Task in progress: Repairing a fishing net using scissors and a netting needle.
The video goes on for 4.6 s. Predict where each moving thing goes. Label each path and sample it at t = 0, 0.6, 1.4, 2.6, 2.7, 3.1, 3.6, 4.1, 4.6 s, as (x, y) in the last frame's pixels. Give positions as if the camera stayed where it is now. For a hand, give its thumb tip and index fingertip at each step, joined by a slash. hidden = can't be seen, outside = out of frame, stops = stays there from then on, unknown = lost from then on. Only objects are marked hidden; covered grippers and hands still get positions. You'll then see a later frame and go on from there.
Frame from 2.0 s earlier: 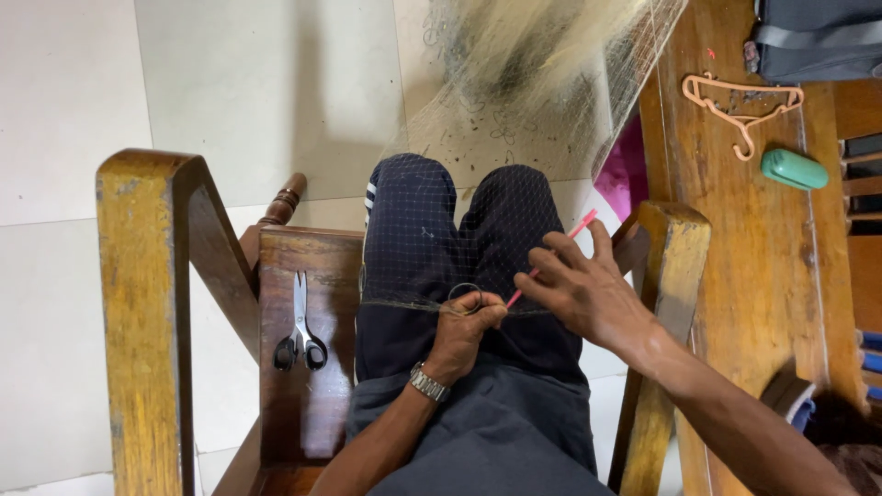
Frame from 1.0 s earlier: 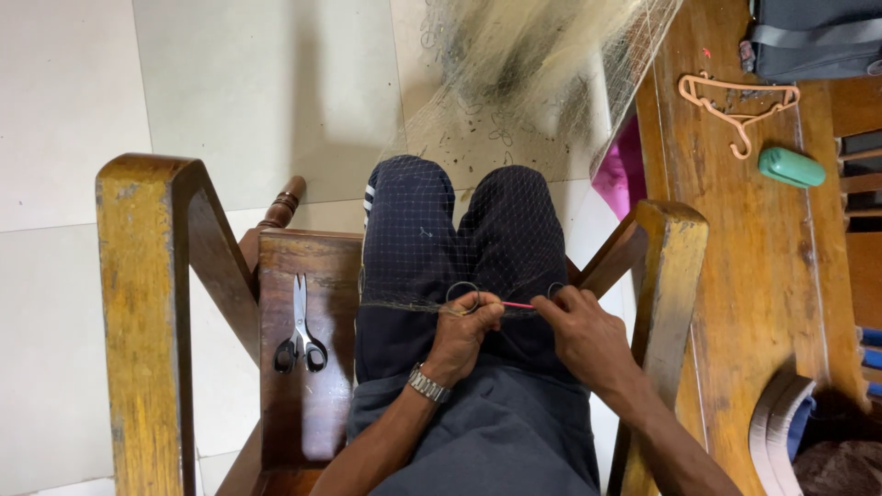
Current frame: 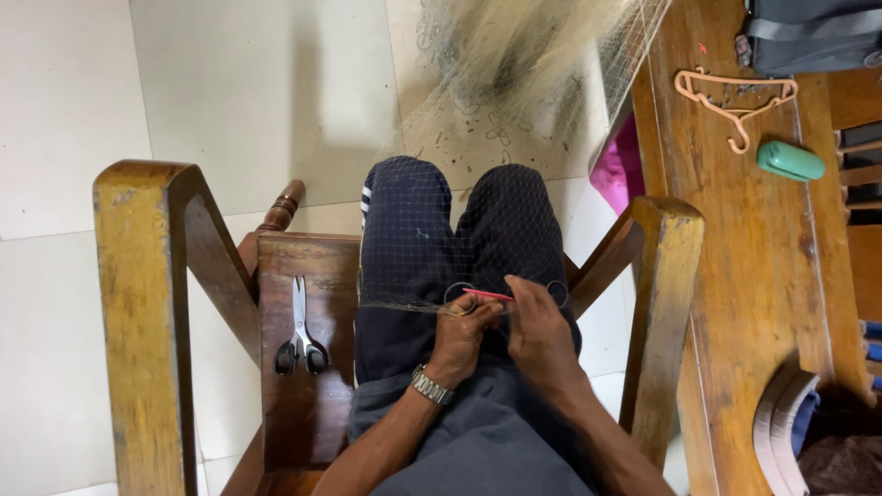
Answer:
pink netting needle: (510, 299) (474, 268) (515, 258) (534, 244) (535, 244) (536, 256) (534, 275) (500, 325) (448, 431)
right hand: (510, 301)/(504, 275) (474, 273)/(465, 278) (508, 285)/(492, 286) (528, 263)/(516, 264) (529, 265)/(517, 265) (524, 279)/(517, 272) (532, 285)/(515, 281) (504, 325)/(485, 314) (454, 417)/(439, 425)

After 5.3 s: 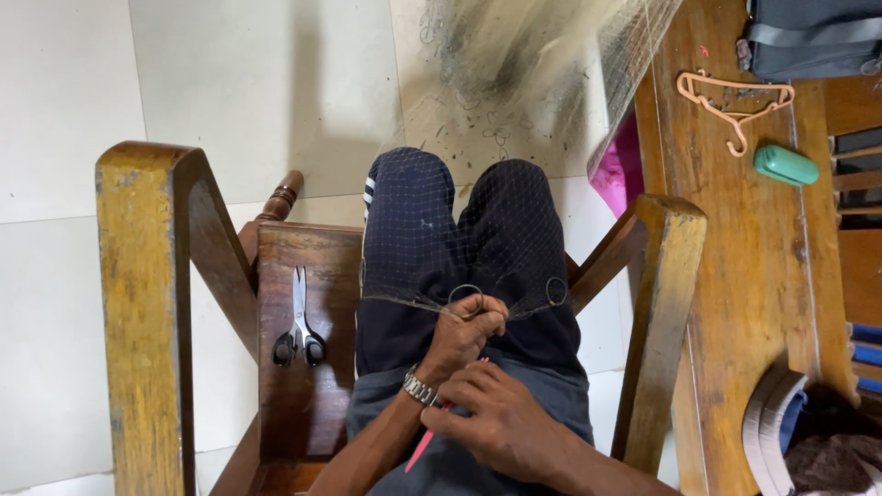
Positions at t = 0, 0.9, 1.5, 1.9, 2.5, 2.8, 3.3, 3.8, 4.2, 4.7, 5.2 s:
pink netting needle: (442, 416) (432, 422) (406, 398) (537, 236) (532, 241) (514, 257) (490, 272) (481, 373) (543, 393) (579, 408) (587, 406)
left hand: (502, 314)/(500, 318) (502, 300)/(491, 290) (493, 289)/(495, 284) (484, 277)/(487, 283) (477, 278)/(482, 284) (480, 279)/(484, 285) (481, 274)/(486, 278) (477, 277)/(483, 281) (482, 264)/(484, 260) (490, 259)/(492, 268) (486, 258)/(487, 266)
right hand: (444, 411)/(426, 419) (446, 415)/(419, 413) (429, 398)/(400, 385) (526, 253)/(511, 250) (524, 246)/(517, 246) (507, 262)/(504, 256) (481, 285)/(477, 282) (478, 388)/(469, 382) (537, 397)/(532, 388) (577, 396)/(566, 391) (584, 395)/(577, 390)

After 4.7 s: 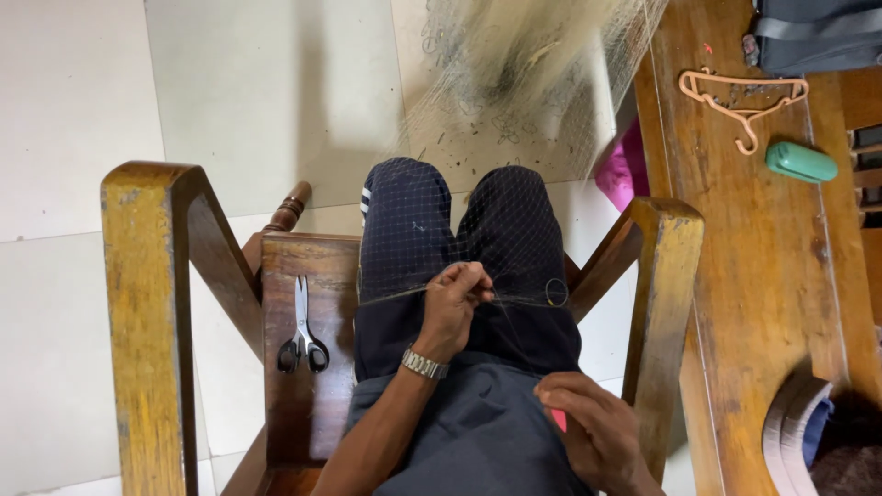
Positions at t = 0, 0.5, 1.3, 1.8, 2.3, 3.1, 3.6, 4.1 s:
pink netting needle: (558, 415) (565, 413) (535, 284) (539, 295) (537, 296) (531, 299) (527, 304) (542, 267)
left hand: (480, 265)/(482, 274) (476, 264)/(477, 272) (472, 270)/(479, 282) (472, 270)/(478, 282) (476, 279)/(476, 272) (497, 277)/(475, 266) (490, 294)/(470, 289) (503, 315)/(482, 306)
right hand: (556, 403)/(545, 397) (563, 401)/(555, 397) (527, 282)/(519, 281) (516, 271)/(506, 273) (513, 277)/(513, 279) (505, 281)/(505, 285) (500, 290)/(500, 292) (552, 283)/(537, 267)

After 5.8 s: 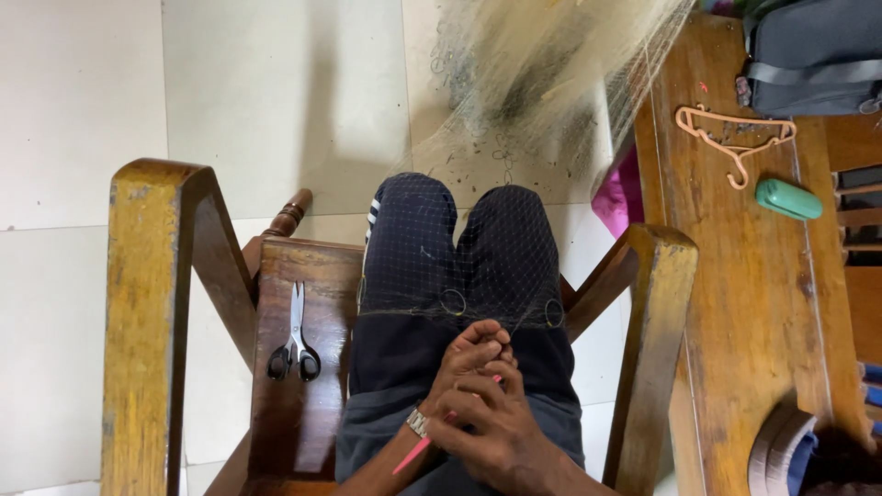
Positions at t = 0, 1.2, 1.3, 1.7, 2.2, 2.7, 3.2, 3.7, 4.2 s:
pink netting needle: (444, 426) (413, 433) (413, 438) (417, 436) (413, 425) (557, 301) (552, 327) (547, 330) (533, 335)
right hand: (447, 427)/(423, 415) (424, 443)/(414, 420) (424, 441)/(410, 427) (409, 458)/(384, 452) (407, 431)/(388, 425) (555, 315)/(526, 301) (556, 332)/(532, 317) (551, 337)/(532, 322) (536, 339)/(527, 326)

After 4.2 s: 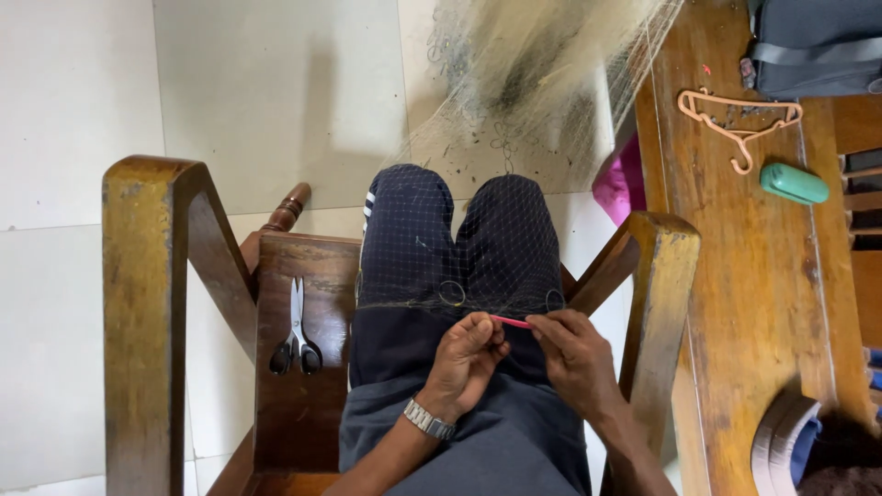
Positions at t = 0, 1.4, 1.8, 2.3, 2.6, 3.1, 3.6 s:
pink netting needle: (535, 327) (414, 406) (378, 407) (359, 364) (488, 288) (547, 281) (530, 297)
right hand: (537, 330)/(528, 318) (423, 420)/(406, 397) (381, 400)/(366, 405) (346, 375)/(339, 374) (488, 309)/(466, 313) (543, 290)/(523, 289) (528, 306)/(513, 294)

